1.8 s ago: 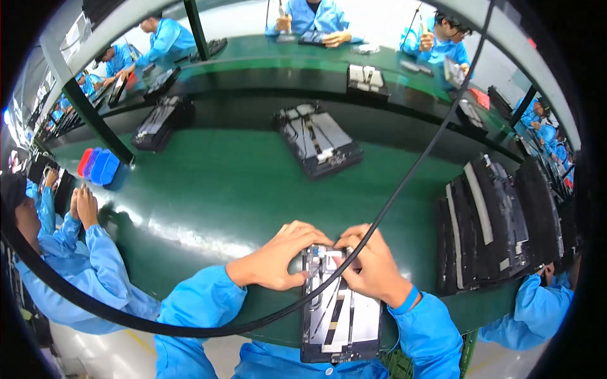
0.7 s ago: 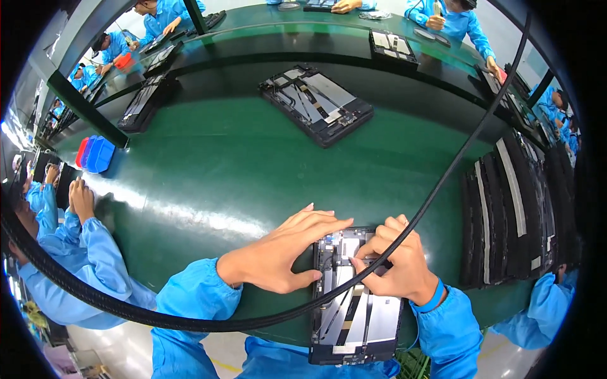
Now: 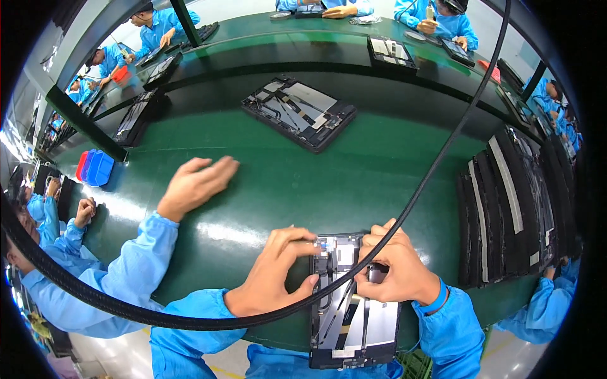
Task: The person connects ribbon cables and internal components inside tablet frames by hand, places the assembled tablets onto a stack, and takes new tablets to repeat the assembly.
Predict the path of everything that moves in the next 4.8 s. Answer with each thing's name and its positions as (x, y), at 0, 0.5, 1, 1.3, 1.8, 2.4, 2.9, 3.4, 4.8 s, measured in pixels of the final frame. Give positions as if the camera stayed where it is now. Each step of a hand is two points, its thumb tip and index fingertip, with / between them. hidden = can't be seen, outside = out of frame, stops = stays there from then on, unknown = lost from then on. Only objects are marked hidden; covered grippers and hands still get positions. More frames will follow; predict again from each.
open black tablet frame with ribbon cables: (355, 302) (359, 301) (370, 300) (370, 297) (366, 297) (365, 294) (367, 294) (367, 294) (372, 297)
left hand: (309, 281)/(321, 248) (320, 294)/(328, 278) (323, 292)/(342, 281) (340, 298)/(357, 285) (373, 312)/(390, 297) (373, 306)/(373, 298) (374, 307)/(371, 299) (374, 303)/(378, 292) (371, 277)/(381, 252)
right hand: (362, 279)/(371, 275) (365, 284)/(374, 281) (385, 269)/(391, 269) (398, 266)/(404, 263) (403, 270)/(410, 266) (403, 276)/(414, 270) (391, 258)/(396, 257) (386, 258)/(388, 251) (403, 267)/(394, 231)

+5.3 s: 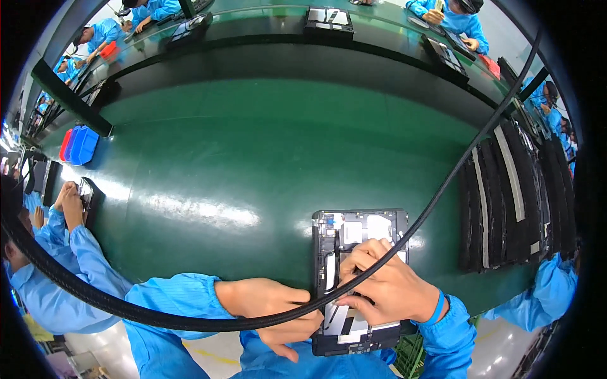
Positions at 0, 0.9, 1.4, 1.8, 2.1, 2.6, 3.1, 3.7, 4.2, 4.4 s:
open black tablet frame with ribbon cables: (360, 282) (361, 283) (361, 282) (361, 283) (363, 284) (361, 283) (363, 278) (366, 280) (371, 277) (371, 275)
left hand: (293, 360)/(310, 321) (307, 326)/(310, 296) (306, 324)/(312, 298) (309, 325)/(311, 295) (305, 327)/(310, 299) (307, 327)/(308, 304) (305, 331)/(305, 305) (308, 311)/(310, 290) (317, 297)/(309, 274) (321, 287)/(311, 264)
right hand: (343, 305)/(344, 292) (346, 271)/(337, 268) (340, 272)/(334, 267) (342, 274)/(332, 267) (336, 272)/(330, 265) (334, 273)/(326, 267) (334, 275)/(329, 268) (333, 271)/(325, 260) (329, 259)/(323, 251) (326, 251)/(321, 230)

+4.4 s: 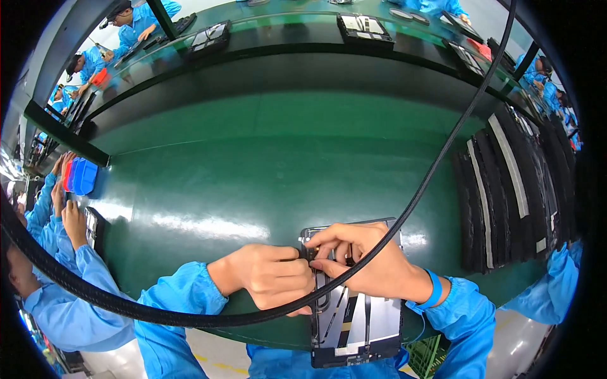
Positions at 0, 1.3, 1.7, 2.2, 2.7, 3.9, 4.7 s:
open black tablet frame with ribbon cables: (354, 294) (352, 318) (388, 348) (387, 349) (353, 257) (171, 98) (171, 98)
open black tablet frame with ribbon cables: (534, 175) (534, 175) (534, 175) (534, 175) (532, 175) (443, 179) (346, 274)
left hand: (315, 301)/(304, 279) (312, 292)/(315, 271) (308, 283)/(306, 267) (314, 283)/(311, 269) (336, 285)/(358, 264) (248, 176)/(250, 181) (300, 276)/(303, 260)
right hand: (317, 266)/(310, 246) (320, 261)/(326, 253) (331, 253)/(327, 233) (529, 259)/(545, 248) (521, 254)/(547, 214) (501, 272)/(515, 254) (406, 246)/(408, 206)

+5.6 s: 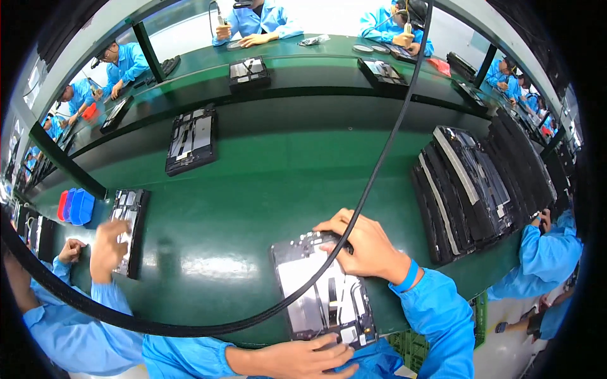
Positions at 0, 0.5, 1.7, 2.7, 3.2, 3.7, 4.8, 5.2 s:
open black tablet frame with ribbon cables: (322, 292) (307, 272) (322, 301) (321, 305) (323, 305) stops
left hand: (327, 371)/(352, 362) (264, 227)/(276, 218) (279, 297)/(302, 252) (282, 291)/(298, 244) (284, 289)/(298, 245) (282, 298)/(283, 286) (282, 309)/(287, 286) (283, 307)/(290, 286)
right hand: (326, 249)/(320, 230) (325, 354)/(314, 310) (317, 276)/(311, 265) (321, 276)/(314, 269) (319, 280)/(320, 271) (316, 289)/(319, 280) (321, 292)/(319, 286) (326, 285)/(326, 278)

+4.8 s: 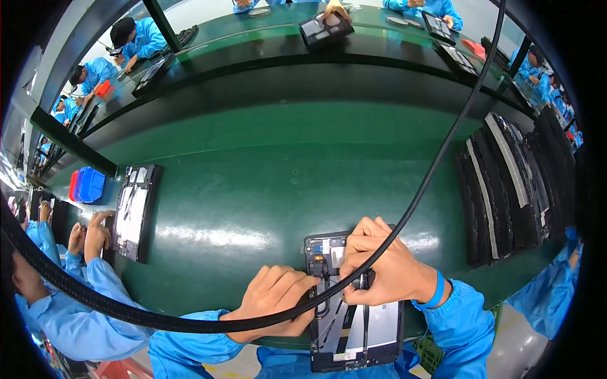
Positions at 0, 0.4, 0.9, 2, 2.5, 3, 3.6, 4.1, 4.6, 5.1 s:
left hand: (307, 302)/(315, 279) (308, 300)/(317, 279) (323, 298)/(341, 285) (362, 311)/(367, 297) (368, 315)/(362, 303) (367, 313)/(369, 297) (364, 308)/(361, 299) (369, 306)/(362, 299) (377, 306)/(366, 301) (312, 311)/(316, 301)
right hand: (351, 287)/(351, 280) (358, 280)/(360, 273) (381, 273)/(389, 268) (393, 280)/(399, 273) (377, 263)/(377, 255) (374, 260)/(373, 252) (374, 259)/(373, 242) (387, 275)/(375, 228) (389, 275)/(377, 227) (384, 262)/(377, 225)

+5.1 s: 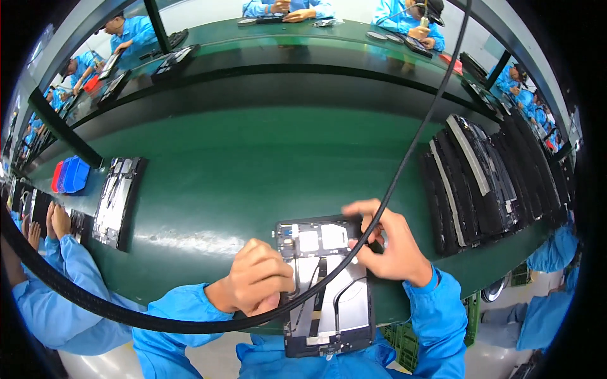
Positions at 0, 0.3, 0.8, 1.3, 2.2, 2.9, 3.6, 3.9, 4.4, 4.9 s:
left hand: (283, 293)/(287, 284) (273, 335)/(280, 320) (277, 344)/(284, 323) (273, 337)/(277, 316) (274, 331)/(278, 306) (269, 332)/(277, 308) (265, 325)/(275, 307) (272, 327)/(276, 308) (272, 319)/(276, 299) (272, 310)/(271, 294)
right hand: (351, 249)/(343, 214) (312, 314)/(306, 304) (310, 304)/(302, 295) (310, 293)/(293, 282) (298, 276)/(295, 269) (292, 278)/(290, 273) (294, 276)/(290, 270) (287, 273)/(283, 266) (289, 272)/(286, 264) (289, 269)/(282, 261)

